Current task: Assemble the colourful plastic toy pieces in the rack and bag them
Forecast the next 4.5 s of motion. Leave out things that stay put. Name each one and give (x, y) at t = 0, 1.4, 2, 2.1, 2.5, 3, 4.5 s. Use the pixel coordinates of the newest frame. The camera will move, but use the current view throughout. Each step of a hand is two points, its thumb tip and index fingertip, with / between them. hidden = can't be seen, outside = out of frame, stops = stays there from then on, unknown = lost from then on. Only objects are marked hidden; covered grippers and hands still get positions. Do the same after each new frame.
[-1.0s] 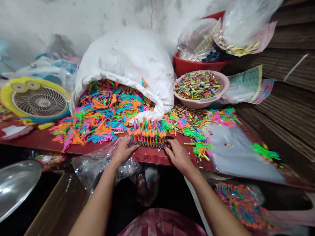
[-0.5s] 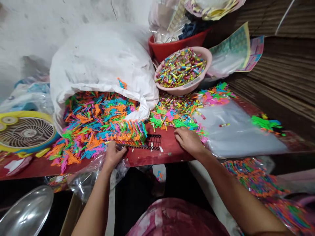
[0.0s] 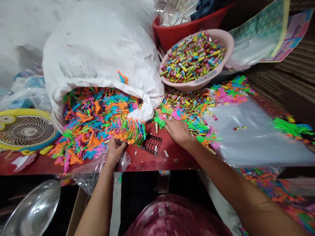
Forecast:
black rack loaded with colourful plastic toys: (136, 136) (137, 136) (134, 138) (131, 139) (128, 142) stops
left hand: (128, 141)/(124, 135) (128, 146)/(113, 136) (137, 149)/(131, 145) (134, 151)/(130, 147) (127, 157)/(128, 148) (120, 168)/(118, 158) (126, 167)/(124, 158)
right hand: (167, 125)/(167, 125) (171, 131)/(172, 114) (165, 140)/(158, 124) (164, 141)/(156, 126) (163, 141)/(154, 135) (160, 143)/(157, 140) (160, 142)/(157, 138)

